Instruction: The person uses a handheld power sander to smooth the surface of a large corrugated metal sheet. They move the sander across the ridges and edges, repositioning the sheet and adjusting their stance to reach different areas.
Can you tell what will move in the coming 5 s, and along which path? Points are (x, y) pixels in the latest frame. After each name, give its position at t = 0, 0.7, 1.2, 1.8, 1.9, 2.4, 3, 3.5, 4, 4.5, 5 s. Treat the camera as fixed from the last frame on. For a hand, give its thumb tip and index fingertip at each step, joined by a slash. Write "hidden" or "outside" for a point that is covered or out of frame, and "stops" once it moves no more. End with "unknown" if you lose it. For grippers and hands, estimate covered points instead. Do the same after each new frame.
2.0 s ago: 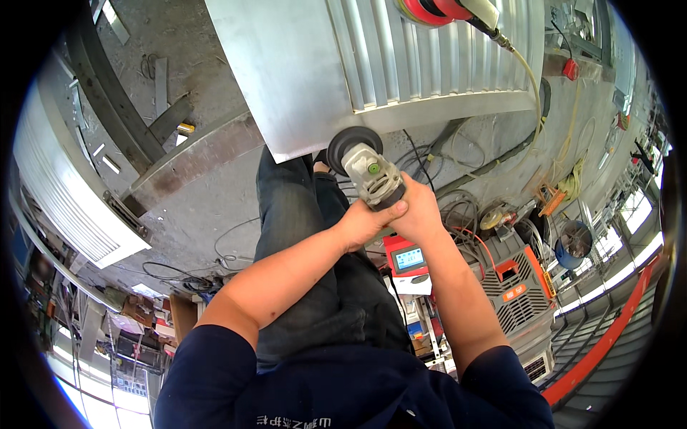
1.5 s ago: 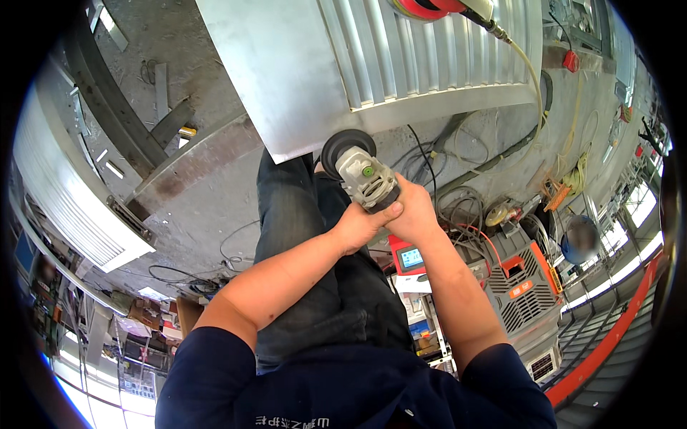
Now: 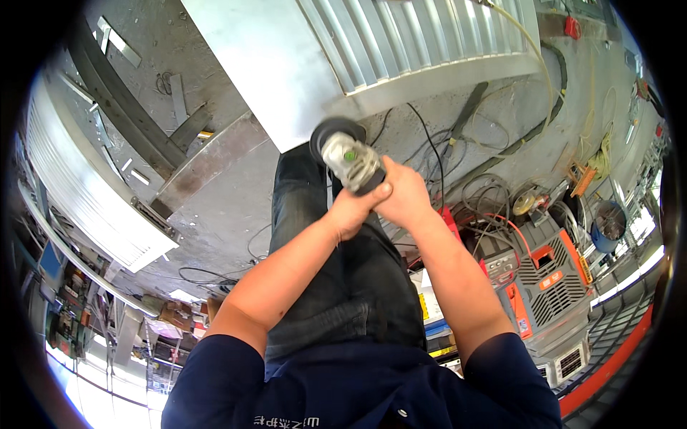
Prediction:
angle grinder: (352, 163) (319, 152) (338, 140) (333, 191) (328, 182) (316, 167) (334, 226) (358, 277) (387, 304) (390, 294) (382, 252)
left hand: (390, 183)/(387, 168) (357, 175)/(352, 168) (362, 176)/(355, 174) (330, 234)/(315, 180) (327, 224)/(313, 165) (311, 212)/(305, 152) (276, 269)/(310, 230) (328, 304)/(319, 290) (308, 243)/(303, 217) (289, 216)/(269, 206) (285, 272)/(267, 269)
right hand: (370, 184)/(383, 170) (335, 179)/(347, 166) (336, 176)/(349, 162) (332, 184)/(318, 184) (333, 168)/(317, 169) (324, 153)/(308, 153) (346, 209)/(335, 206) (361, 275)/(355, 264) (383, 303)/(379, 301) (393, 290)/(387, 289) (387, 249)/(380, 247)

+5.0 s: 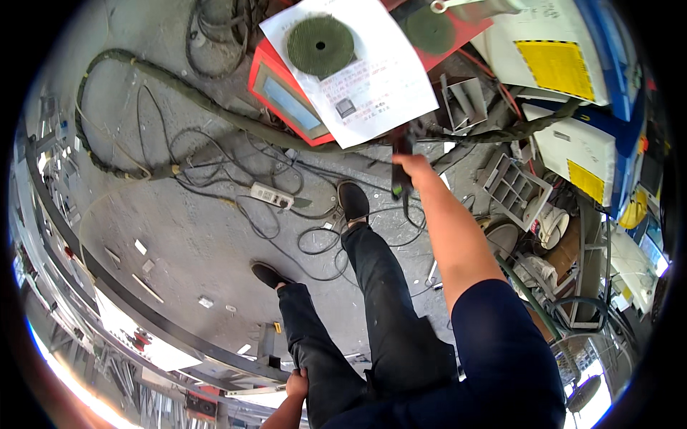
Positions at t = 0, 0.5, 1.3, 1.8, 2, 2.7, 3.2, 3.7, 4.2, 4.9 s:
red orbital sander: (141, 339) (141, 339) (141, 339) (141, 339) (141, 339) (135, 332) (152, 349) (182, 351) (176, 344) (172, 345)
left hand: (303, 368)/(300, 373) (312, 372)/(309, 378) (265, 362)/(272, 361) (236, 356)/(243, 357) (232, 353)/(240, 351) stops
right hand: (389, 156)/(395, 161) (363, 149)/(376, 137) (232, 278)/(222, 254) (145, 341)/(129, 344) (141, 335)/(132, 340) (126, 325)/(137, 328) (142, 353)/(147, 338) (186, 351)/(178, 351) (179, 343)/(168, 343) (177, 344)/(165, 343)

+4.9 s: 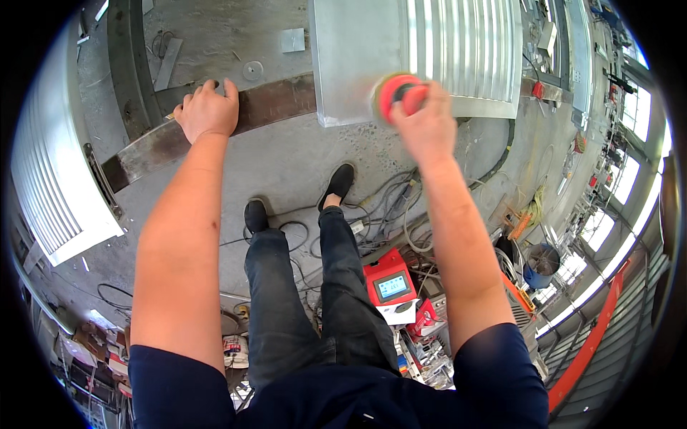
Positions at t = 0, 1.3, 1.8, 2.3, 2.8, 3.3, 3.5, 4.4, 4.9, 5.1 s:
red orbital sander: (403, 99) (347, 99) (345, 95) (361, 80) (414, 111) (426, 90) (412, 96) (422, 101) (407, 112) (431, 114)
right hand: (390, 106)/(417, 87) (342, 118)/(363, 87) (335, 113)/(357, 81) (348, 100)/(369, 70) (413, 117)/(439, 100) (417, 100)/(443, 84) (412, 101)/(438, 84) (418, 108)/(445, 91) (405, 120)/(431, 102) (425, 116)/(450, 101)

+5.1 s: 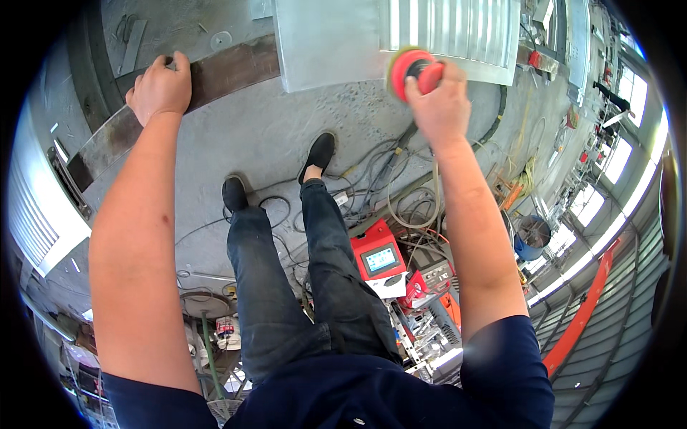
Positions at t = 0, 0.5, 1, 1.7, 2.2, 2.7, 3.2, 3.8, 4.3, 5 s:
red orbital sander: (416, 74) (427, 63) (402, 60) (409, 63) (405, 62) (411, 63) (412, 61) (402, 62) (402, 60) (349, 66)
right hand: (409, 77)/(439, 59) (414, 64)/(446, 52) (400, 66)/(431, 47) (399, 72)/(430, 52) (397, 69)/(428, 49) (400, 72)/(430, 53) (400, 72)/(430, 52) (401, 70)/(430, 48) (400, 70)/(429, 46) (359, 75)/(389, 49)

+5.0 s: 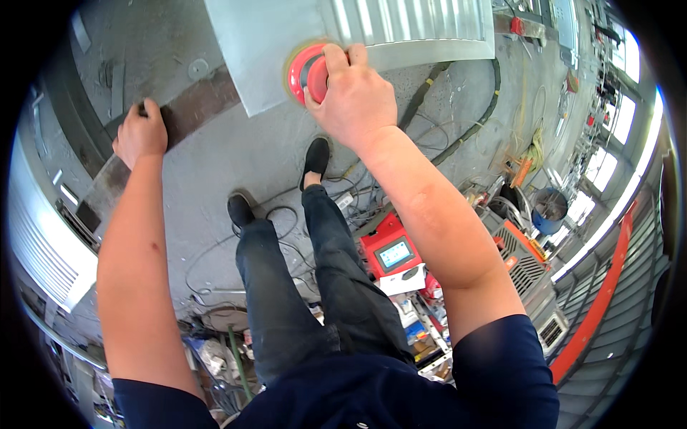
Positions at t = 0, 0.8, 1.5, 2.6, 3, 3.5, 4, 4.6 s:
red orbital sander: (312, 74) (416, 46) (458, 54) (434, 68) outside hidden hidden hidden
left hand: (150, 99)/(140, 106) (144, 106)/(138, 113) (291, 114)/(270, 61) (191, 213)/(156, 195) (136, 73)/(131, 89) outside outside outside
right hand: (324, 82)/(350, 48) (403, 53)/(431, 38) (458, 50)/(478, 48) (423, 74)/(449, 60) (284, 8)/outside unknown

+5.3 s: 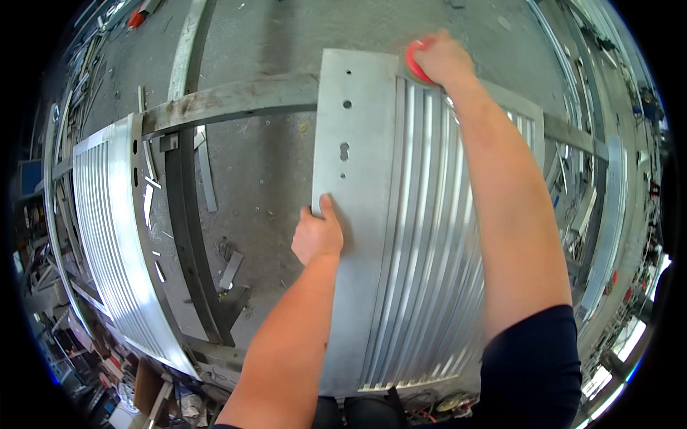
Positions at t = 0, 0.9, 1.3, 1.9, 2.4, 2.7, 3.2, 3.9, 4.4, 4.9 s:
red orbital sander: (423, 59) (395, 58) (416, 57) (416, 57) (389, 57) (442, 64) (340, 46) (370, 47) (414, 56) (423, 52)
right hand: (417, 50)/(433, 40) (399, 51)/(421, 38) (407, 55)/(429, 42) (404, 55)/(424, 43) (388, 54)/(411, 39) (435, 53)/(455, 45) (341, 29)/(354, 33) (360, 36)/(378, 31) (411, 48)/(428, 38) (417, 44)/(434, 41)

